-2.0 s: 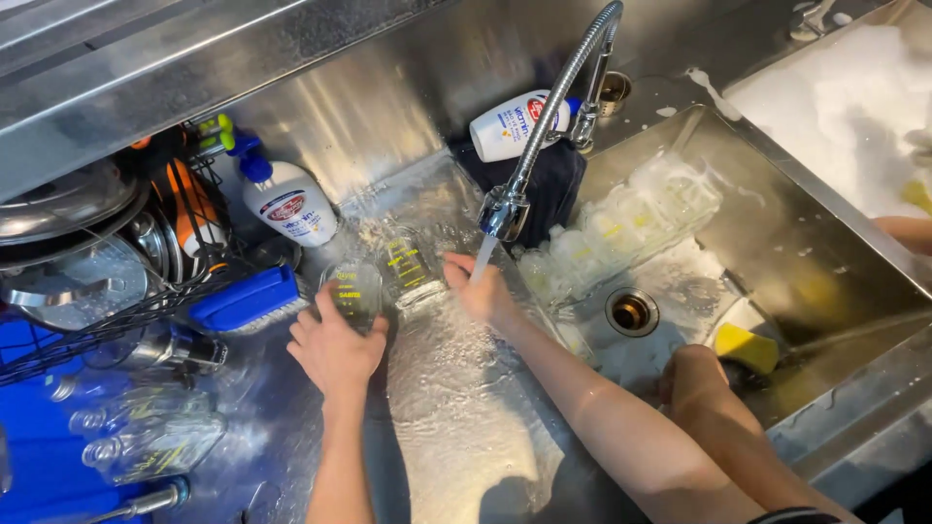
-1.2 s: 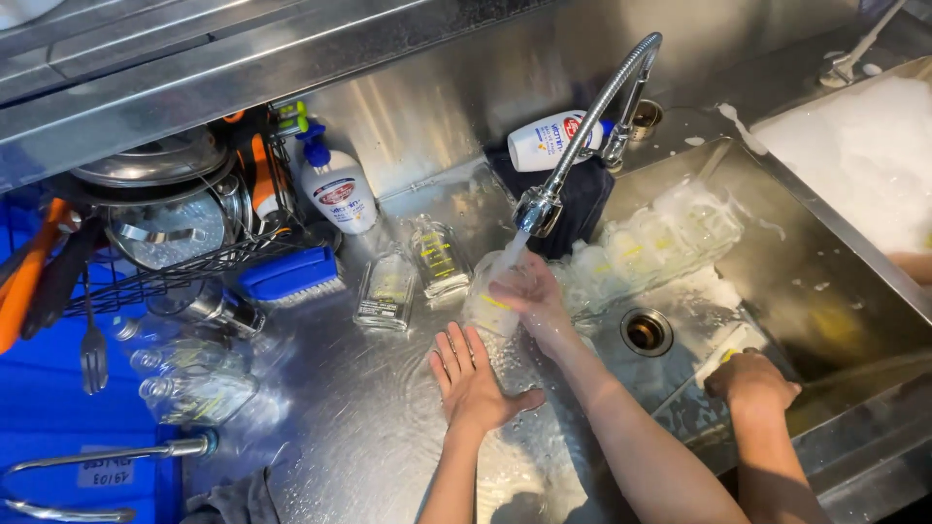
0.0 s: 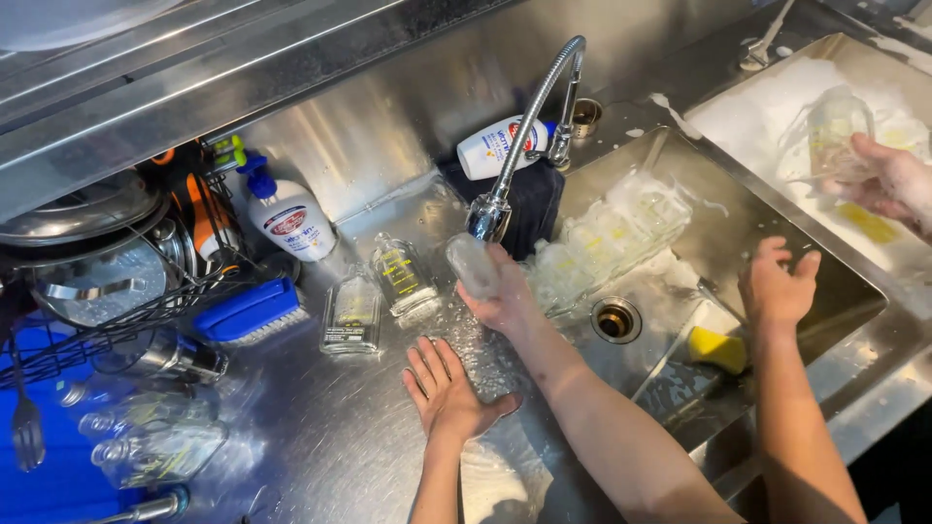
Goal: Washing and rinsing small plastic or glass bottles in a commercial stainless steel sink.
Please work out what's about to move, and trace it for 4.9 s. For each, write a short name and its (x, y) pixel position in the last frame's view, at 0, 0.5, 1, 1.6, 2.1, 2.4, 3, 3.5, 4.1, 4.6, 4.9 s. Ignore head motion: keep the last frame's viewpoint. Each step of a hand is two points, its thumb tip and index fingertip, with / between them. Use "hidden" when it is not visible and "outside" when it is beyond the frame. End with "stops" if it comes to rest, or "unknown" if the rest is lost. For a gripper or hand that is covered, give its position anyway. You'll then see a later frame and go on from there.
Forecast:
flat clear glass bottle with yellow print: (473, 266) (433, 238) (428, 220) (429, 231) (455, 306) (458, 301) (466, 287) (444, 249) (365, 213) (345, 203) (424, 280)
left hand: (520, 402)/(437, 340) (523, 399)/(437, 338) (521, 401)/(437, 338) (524, 401)/(440, 340) (524, 404)/(436, 343) (524, 401)/(436, 342) (504, 368)/(429, 330) (457, 251)/(417, 238) (382, 224)/(336, 194) (374, 219)/(332, 191) (425, 289)/(394, 295)
right hand: (484, 246)/(477, 250) (442, 233)/(415, 229) (442, 227)/(400, 227) (451, 224)/(426, 240) (449, 304)/(458, 276) (455, 300)/(455, 272) (472, 267)/(479, 253) (478, 264)/(476, 256) (423, 337)/(424, 321) (437, 304)/(436, 303) (439, 260)/(432, 271)

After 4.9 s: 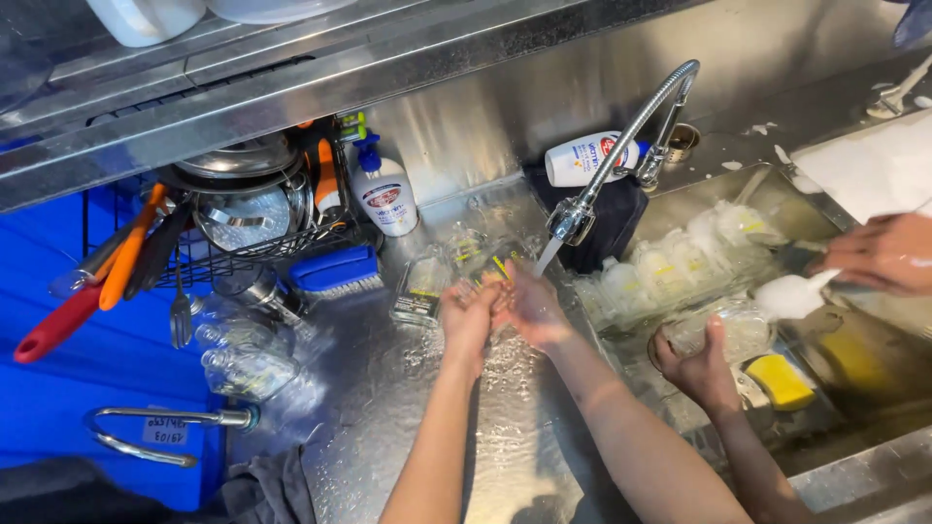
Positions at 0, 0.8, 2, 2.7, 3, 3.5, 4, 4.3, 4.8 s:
flat clear glass bottle with yellow print: (422, 290) (491, 302) (526, 285) (517, 294) (518, 276) (520, 271) (517, 293) stops
flat clear glass bottle with yellow print: (497, 272) hidden hidden (474, 233) stops
left hand: (496, 281)/(465, 282) (472, 309)/(477, 295) (458, 280)/(469, 234) (562, 430)/(530, 350) (562, 430)/(528, 353) (563, 430)/(529, 350) (570, 425)/(529, 340) stops
right hand: (513, 257)/(503, 267) (508, 239)/(512, 250) (526, 292)/(542, 258) (520, 270)/(515, 278) (518, 270)/(505, 286) (526, 263)/(500, 281) (514, 297)/(530, 257) (514, 295)/(536, 255) (519, 291)/(530, 253)

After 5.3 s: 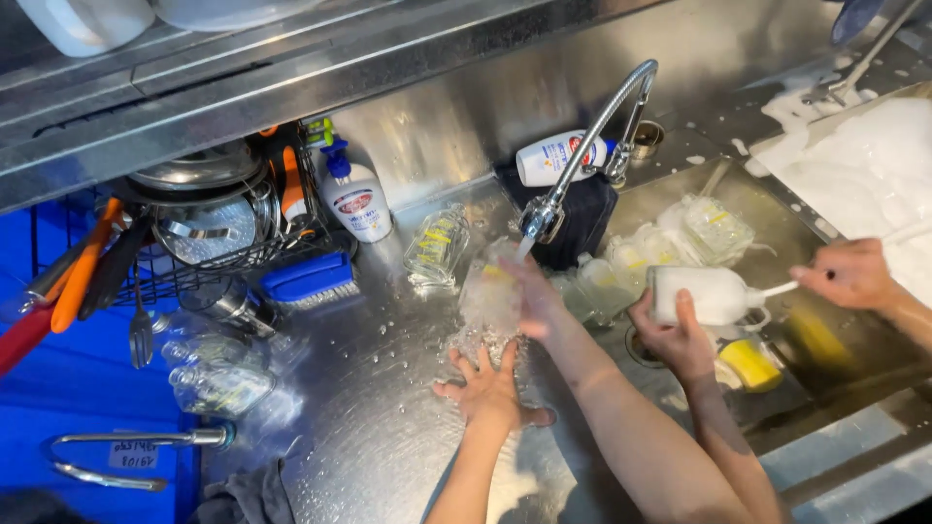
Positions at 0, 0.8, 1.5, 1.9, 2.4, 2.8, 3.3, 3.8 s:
flat clear glass bottle with yellow print: (492, 291) (501, 277) (473, 322) (424, 338) (469, 296) hidden hidden hidden
flat clear glass bottle with yellow print: (449, 236) (449, 236) (449, 236) (446, 246) (500, 316) (514, 285) (518, 291) (514, 281)
left hand: (556, 418)/(509, 336) (543, 419)/(512, 341) (455, 302)/(446, 296) (413, 317)/(441, 324) (504, 297)/(473, 280) (539, 319)/(511, 271) stops
right hand: (500, 261)/(499, 257) (509, 277)/(487, 273) (464, 263)/(465, 278) (452, 242)/(466, 240) (521, 295)/(518, 272) (551, 276)/(527, 273) (555, 279)/(522, 278) (544, 282)/(524, 286)

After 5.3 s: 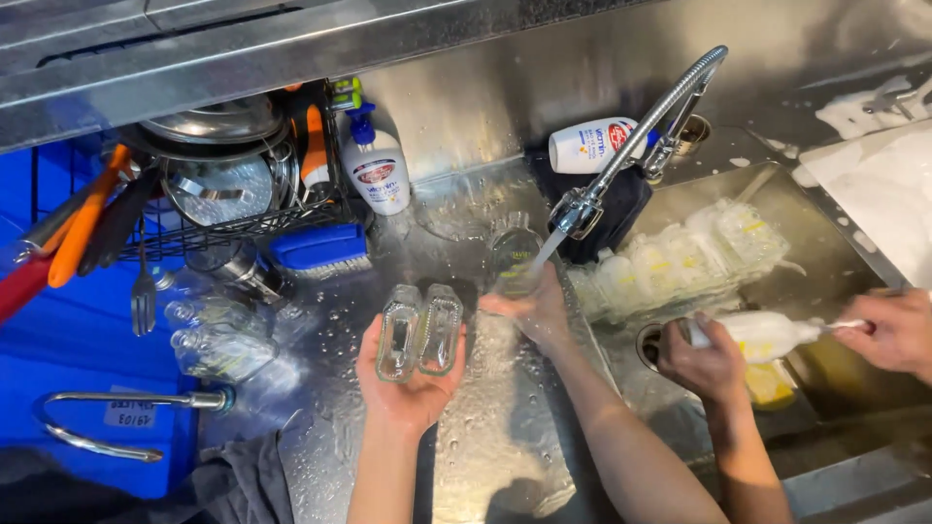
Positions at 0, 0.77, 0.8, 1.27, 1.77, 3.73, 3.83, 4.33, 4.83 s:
flat clear glass bottle with yellow print: (399, 333) (409, 356) (411, 356) (387, 375) (243, 376) (243, 393) stops
flat clear glass bottle with yellow print: (515, 259) (525, 280) (525, 278) (532, 254) (521, 232) (264, 423) stops
flat clear glass bottle with yellow print: (438, 330) (451, 354) (453, 355) (425, 375) (275, 387) (230, 369) stops
soapy clear glass bottle: hidden hidden hidden hidden hidden hidden hidden (509, 251) (478, 205)
left hand: (380, 315)/(427, 316) (392, 342)/(441, 340) (394, 343)/(442, 340) (356, 372)/(394, 378) (280, 397)/(199, 353) (449, 413)/(418, 395) (477, 390)/(452, 371) (544, 250)/(488, 249) (502, 246)/(452, 199)
right hand: (470, 299)/(521, 252) (520, 288)/(539, 265) (520, 283)/(544, 259) (544, 246)/(522, 260) (534, 255)/(501, 267) (578, 254)/(592, 288) (586, 252)/(594, 287) (561, 264)/(560, 265) (620, 271)/(635, 312)

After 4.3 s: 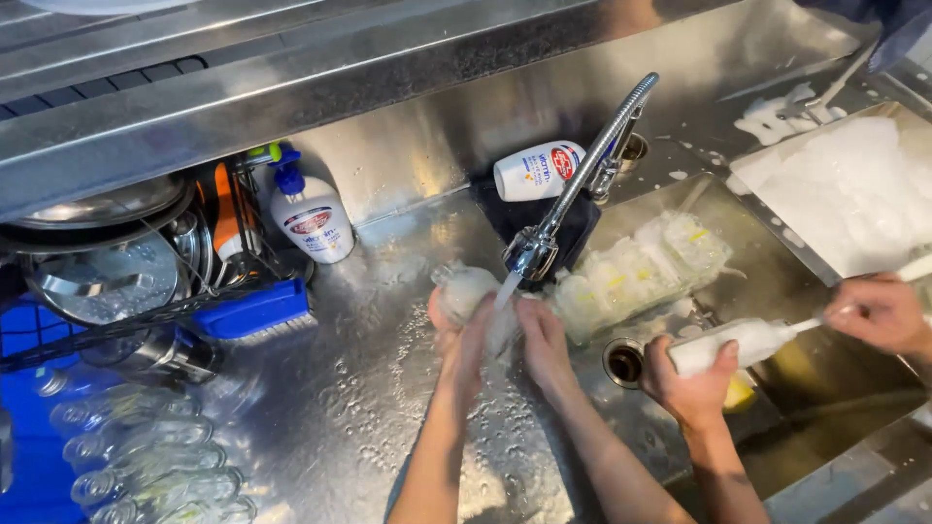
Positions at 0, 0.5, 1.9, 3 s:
soapy clear glass bottle: (469, 295) (430, 245) (433, 236) (433, 236)
soapy clear glass bottle: (578, 306) (576, 299) (466, 294) (442, 279)
left hand: (505, 289)/(446, 290) (461, 285)/(402, 240) (493, 331)/(433, 271) (504, 282)/(508, 302)
right hand: (524, 298)/(522, 296) (581, 289)/(600, 328) (468, 351)/(510, 308) (523, 308)/(511, 295)

